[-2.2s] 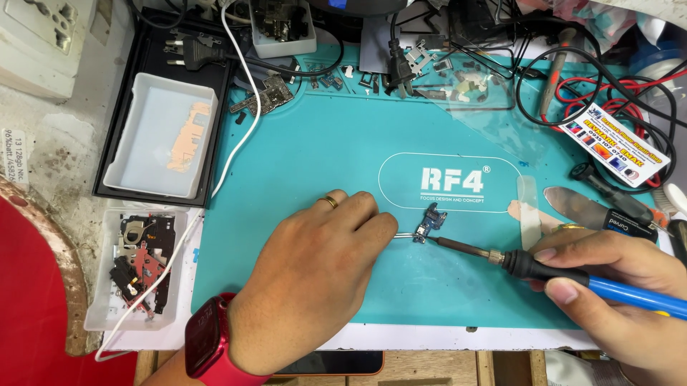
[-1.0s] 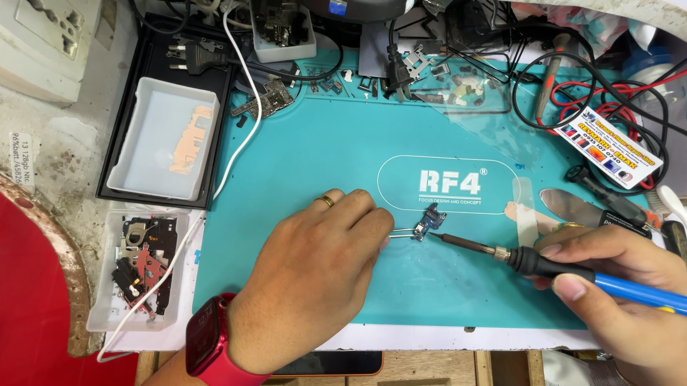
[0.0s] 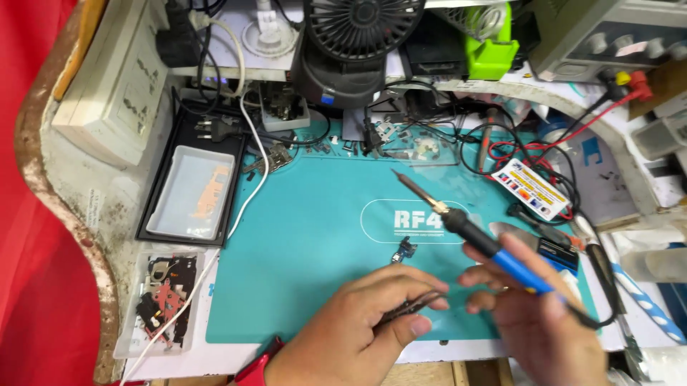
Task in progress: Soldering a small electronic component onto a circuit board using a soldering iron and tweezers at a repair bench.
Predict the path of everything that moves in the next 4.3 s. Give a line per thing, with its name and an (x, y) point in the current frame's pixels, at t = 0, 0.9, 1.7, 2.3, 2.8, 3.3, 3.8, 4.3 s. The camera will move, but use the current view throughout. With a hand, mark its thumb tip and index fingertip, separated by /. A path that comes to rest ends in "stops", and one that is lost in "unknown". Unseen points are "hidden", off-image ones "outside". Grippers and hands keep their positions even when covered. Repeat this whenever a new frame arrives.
blue and black soldering iron: (496, 251) (385, 244) (383, 242) (382, 246) (386, 249) (384, 250) (391, 256) (393, 246)
metal tweezers: (408, 307) (367, 259) (365, 259) (364, 268) (368, 273) (364, 271) (370, 273) (370, 266)
colorful business card: (531, 190) (531, 190) (525, 187) (526, 193) (529, 205) (529, 205) (529, 205) (531, 193)
left hand: (430, 319)/(443, 302) (388, 270)/(409, 246) (385, 263)/(403, 234) (386, 270)/(408, 239) (390, 268)/(411, 238) (388, 269)/(409, 237) (393, 270)/(413, 239) (397, 262)/(412, 236)
right hand: (547, 302)/(502, 238) (457, 356)/(437, 296) (532, 232)/(543, 190) (562, 232)/(549, 206) (540, 292)/(581, 231) (515, 331)/(462, 305) (598, 213)/(600, 188) (555, 221)/(544, 205)

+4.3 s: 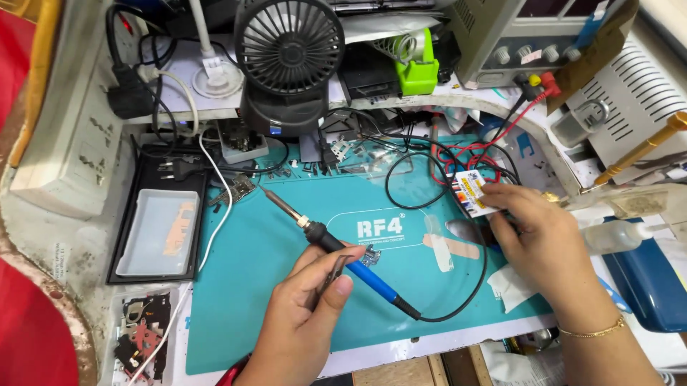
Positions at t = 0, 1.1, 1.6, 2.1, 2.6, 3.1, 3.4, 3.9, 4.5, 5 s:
blue and black soldering iron: (346, 259) (346, 259) (349, 258) (352, 263) (367, 271) (487, 240) (474, 255) (475, 253) (499, 101) (443, 72)
metal tweezers: (326, 281) (324, 283) (326, 283) (327, 291) (335, 297) (333, 262) (337, 276) stops
colorful business card: (473, 193) outside hidden hidden hidden hidden hidden hidden hidden hidden
left hand: (348, 274)/(364, 248) (346, 276)/(363, 246) (348, 281)/(366, 250) (349, 285)/(367, 254) (347, 307)/(372, 271) (321, 279)/(333, 259) (324, 279)/(328, 283) (325, 277)/(330, 281) (338, 284)/(340, 280) (333, 283)/(337, 278)
right hand: (497, 216)/(485, 202) outside unknown

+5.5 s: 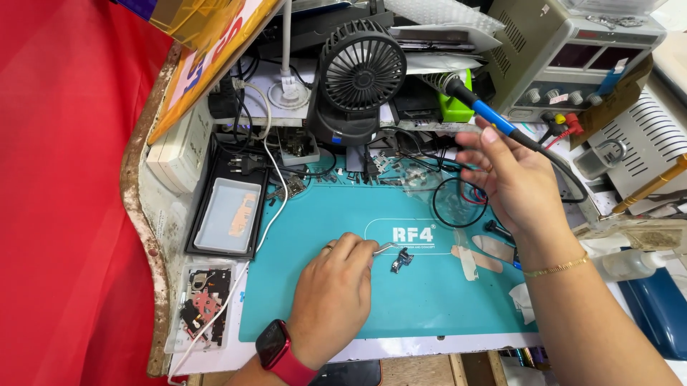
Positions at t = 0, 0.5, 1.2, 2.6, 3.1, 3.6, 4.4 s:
metal tweezers: (380, 250) (379, 249) (382, 251) (362, 267) stops
blue banknotes: hidden hidden (679, 237) (463, 317) (421, 340) (467, 311) outside
left hand: (365, 262)/(376, 254) (365, 258)/(376, 249) (367, 262)/(378, 251) (429, 322)/(426, 292) (406, 307)/(411, 283) (324, 288)/(309, 231) (356, 256)/(348, 228)
right hand: (485, 133)/(471, 128) (483, 260)/(470, 252) outside (442, 296)/(420, 264) (414, 339)/(394, 301) (485, 302)/(497, 300) (563, 370)/(565, 380)

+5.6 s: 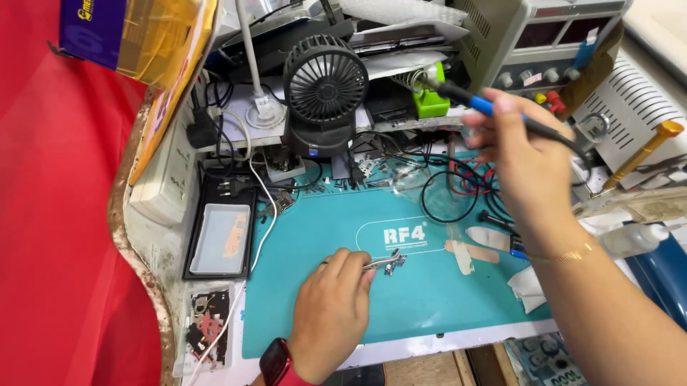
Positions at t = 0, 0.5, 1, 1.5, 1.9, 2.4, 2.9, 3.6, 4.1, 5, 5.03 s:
blue and black soldering iron: (473, 102) (505, 244) (497, 255) (495, 255) (497, 250) (493, 254) (493, 256) (492, 255) (502, 247) (496, 259) (496, 258)
metal tweezers: (374, 265) (365, 267) (370, 269) (373, 267) (364, 254) (376, 268) (376, 269) (376, 269) (374, 261) stops
left hand: (368, 274)/(369, 270) (353, 268)/(354, 269) (335, 281)/(350, 278) (339, 279)/(356, 275) (350, 265)/(360, 254) (341, 281)/(365, 270) (340, 282)/(362, 274) (339, 283)/(360, 276) (346, 271)/(364, 262) (343, 273)/(359, 269) (342, 273)/(359, 270)
right hand: (501, 101)/(483, 100) (493, 238)/(478, 235) (477, 251)/(486, 258) (476, 252)/(482, 258) (482, 245)/(482, 251) (476, 249)/(484, 256) (475, 252)/(480, 258) (476, 251)/(480, 257) (490, 240)/(486, 245) (473, 261)/(468, 257) (473, 261)/(468, 256)

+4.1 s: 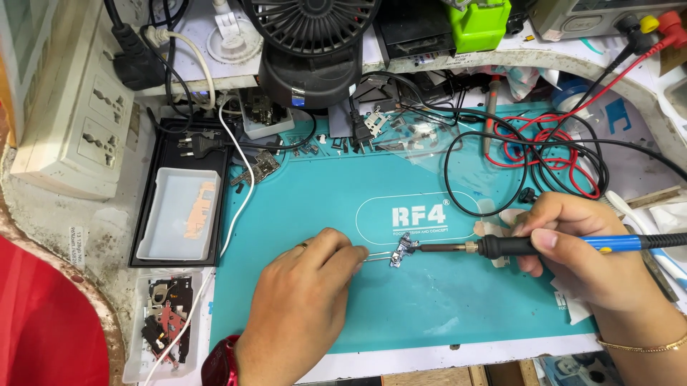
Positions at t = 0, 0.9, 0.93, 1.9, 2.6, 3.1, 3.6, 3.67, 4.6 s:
blue and black soldering iron: (553, 246) (538, 258) (537, 256) (526, 257) (526, 258) (524, 258) (525, 258) (525, 258) (539, 248)
left hand: (336, 266)/(359, 256) (332, 269)/(353, 266) (330, 269)/(352, 266) (322, 272)/(348, 272) (322, 270)/(348, 271) (322, 270)/(348, 271) (322, 271)/(347, 272) (323, 270)/(347, 271) (323, 276)/(349, 273)
right hand: (537, 236)/(530, 241) (507, 259)/(500, 251) (507, 257)/(499, 249) (495, 264)/(487, 253) (496, 263)/(487, 252) (495, 263)/(485, 251) (495, 262)/(486, 252) (497, 262)/(488, 252) (509, 248)/(502, 236)

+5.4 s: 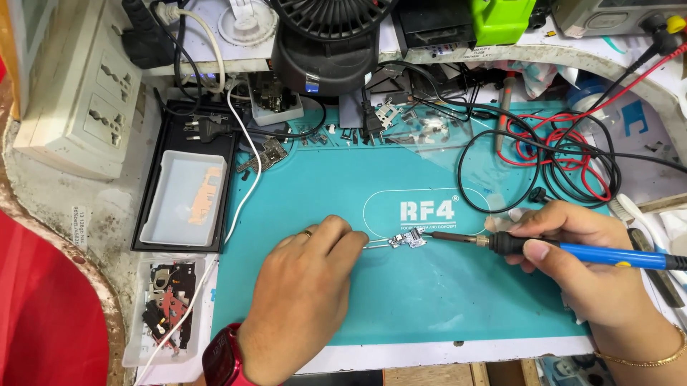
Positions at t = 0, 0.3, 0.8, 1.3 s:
blue and black soldering iron: (558, 250) (536, 260) (544, 248) (434, 231)
metal tweezers: (372, 244) (375, 248) (374, 247) (420, 248)
small blue circuit board: (407, 238) (407, 238) (411, 239) (474, 217)
left hand: (331, 260)/(357, 248) (329, 261)/(355, 257) (362, 258)/(372, 247) (420, 262)/(433, 239)
right hand: (526, 245)/(520, 238) (505, 265)/(496, 247) (540, 258)/(507, 227) (456, 329)/(442, 231)

